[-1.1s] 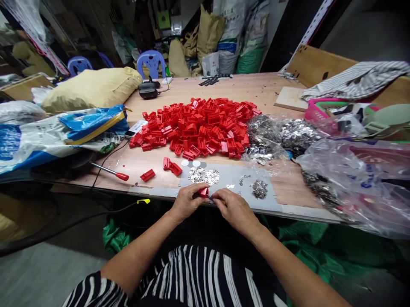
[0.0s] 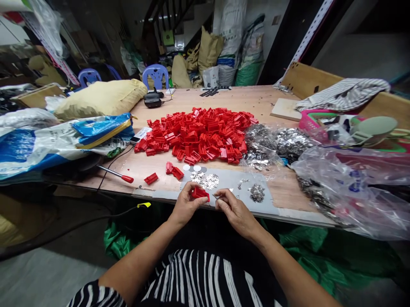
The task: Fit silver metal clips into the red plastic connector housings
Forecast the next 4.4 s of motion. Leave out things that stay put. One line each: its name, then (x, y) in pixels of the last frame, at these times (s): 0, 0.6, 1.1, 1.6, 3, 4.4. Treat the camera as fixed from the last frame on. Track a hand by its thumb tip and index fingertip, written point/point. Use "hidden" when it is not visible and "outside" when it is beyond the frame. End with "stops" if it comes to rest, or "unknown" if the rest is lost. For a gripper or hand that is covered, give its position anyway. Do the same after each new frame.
red plastic connector housing: (200, 194) (206, 199) (205, 198) (177, 189) (156, 182) (156, 182)
red plastic connector housing: (177, 173) (177, 173) (177, 173) (177, 173) (195, 186) (207, 199)
small yellow-handled screwdriver: (219, 198) (218, 199) (217, 197) (218, 190) (231, 187) (222, 200)
left hand: (207, 198)/(202, 188) (204, 192)/(207, 194) (200, 190)/(205, 192) (183, 188)/(182, 192) (200, 193)/(198, 177) (210, 203)/(209, 190)
right hand: (219, 200)/(212, 194) (216, 201)/(209, 194) (214, 201)/(207, 192) (221, 191)/(214, 189) (230, 188)/(229, 189) (219, 200)/(217, 200)

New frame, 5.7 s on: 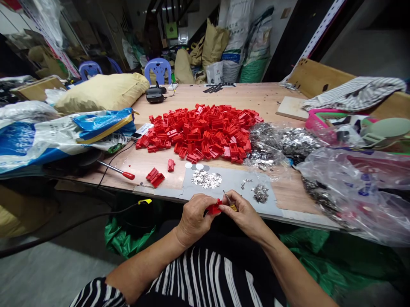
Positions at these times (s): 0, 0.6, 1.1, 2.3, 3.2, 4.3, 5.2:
red plastic connector housing: (215, 208) (215, 208) (209, 206) (198, 194) (210, 195) (205, 193) (206, 194)
small yellow-handled screwdriver: (229, 202) (229, 202) (222, 200) (223, 184) (229, 192) (221, 198) (214, 200)
left hand: (219, 209)/(220, 203) (221, 213)/(218, 204) (215, 215)/(207, 201) (205, 199)/(198, 191) (216, 199)/(214, 190) (206, 199)/(212, 186) (209, 199)/(214, 188)
right hand: (219, 203)/(224, 205) (221, 205)/(223, 203) (217, 205)/(216, 202) (220, 185)/(218, 185) (220, 191)/(217, 189) (220, 200)/(216, 197) (219, 201)/(214, 201)

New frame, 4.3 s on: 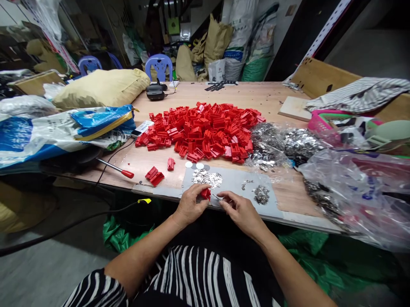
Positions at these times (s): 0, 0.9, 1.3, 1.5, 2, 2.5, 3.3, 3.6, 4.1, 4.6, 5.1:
red plastic connector housing: (205, 194) (206, 194) (206, 194) (206, 196) (213, 198) (210, 199) (169, 173) stops
red plastic connector housing: (170, 164) (170, 164) (170, 164) (170, 164) (170, 164) (170, 164) (170, 164) (170, 164) (172, 162) (197, 181) (206, 189)
small yellow-handled screwdriver: (222, 199) (214, 201) (214, 200) (219, 196) (222, 198) (219, 198) (219, 189) (230, 179) (223, 172) (225, 173) (232, 183)
left hand: (206, 199)/(213, 187) (209, 200)/(215, 188) (208, 199)/(214, 188) (209, 199)/(212, 189) (208, 191)/(209, 191) (207, 192)/(210, 193) (174, 172)/(173, 169) (176, 162)/(170, 154) (183, 159)/(179, 149) (193, 178)/(196, 173) (201, 187)/(204, 186)
right hand: (221, 201)/(216, 197) (219, 201)/(214, 201) (216, 201)/(212, 200) (222, 199)/(214, 195) (222, 202)/(213, 188) (219, 199)/(210, 191) (221, 193)/(214, 189) (226, 180)/(225, 182) (222, 174)/(221, 174) (224, 176)/(223, 175) (226, 184)/(225, 185)

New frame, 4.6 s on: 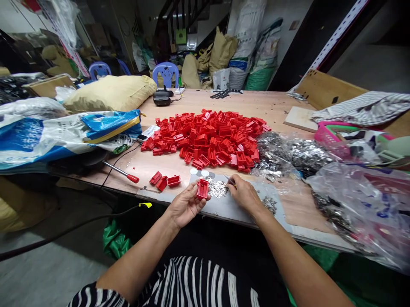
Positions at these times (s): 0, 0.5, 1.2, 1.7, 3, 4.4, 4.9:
red plastic connector housing: (203, 189) (211, 198) (216, 213) (217, 214) (217, 214) (210, 210) (208, 209)
small yellow-handled screwdriver: (231, 182) (238, 192) (238, 198) (260, 191) (230, 213) (241, 200) (234, 195)
left hand: (198, 186)/(201, 181) (206, 196)/(209, 194) (211, 205)/(215, 203) (219, 216)/(220, 208) (224, 221)/(223, 206) (214, 215)/(213, 203) (212, 214)/(211, 202)
right hand: (230, 185)/(228, 183) (232, 193)/(231, 194) (233, 198)/(231, 198) (259, 192)/(257, 190) (229, 215)/(223, 216) (240, 202)/(237, 201) (230, 198)/(231, 197)

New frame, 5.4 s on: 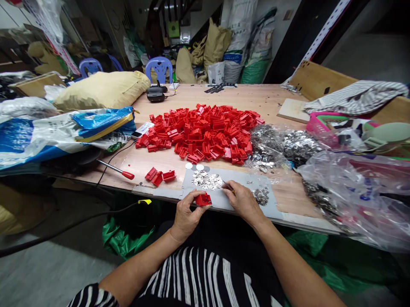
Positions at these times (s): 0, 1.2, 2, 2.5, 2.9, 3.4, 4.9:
red plastic connector housing: (203, 200) (212, 207) (212, 202) (213, 208) (212, 205) (209, 199) (212, 204)
small yellow-handled screwdriver: (228, 186) (229, 199) (231, 198) (230, 198) (228, 197) (225, 204) (227, 200)
left hand: (208, 204)/(206, 194) (216, 212)/(218, 200) (216, 210)/(215, 197) (216, 212)/(221, 201) (215, 210)/(217, 198) (214, 205)/(211, 190) (219, 214)/(215, 198)
right hand: (226, 190)/(223, 189) (218, 201)/(225, 205) (220, 201)/(226, 205) (220, 200)/(223, 205) (218, 200)/(223, 205) (222, 205)/(216, 204) (217, 203)/(222, 204)

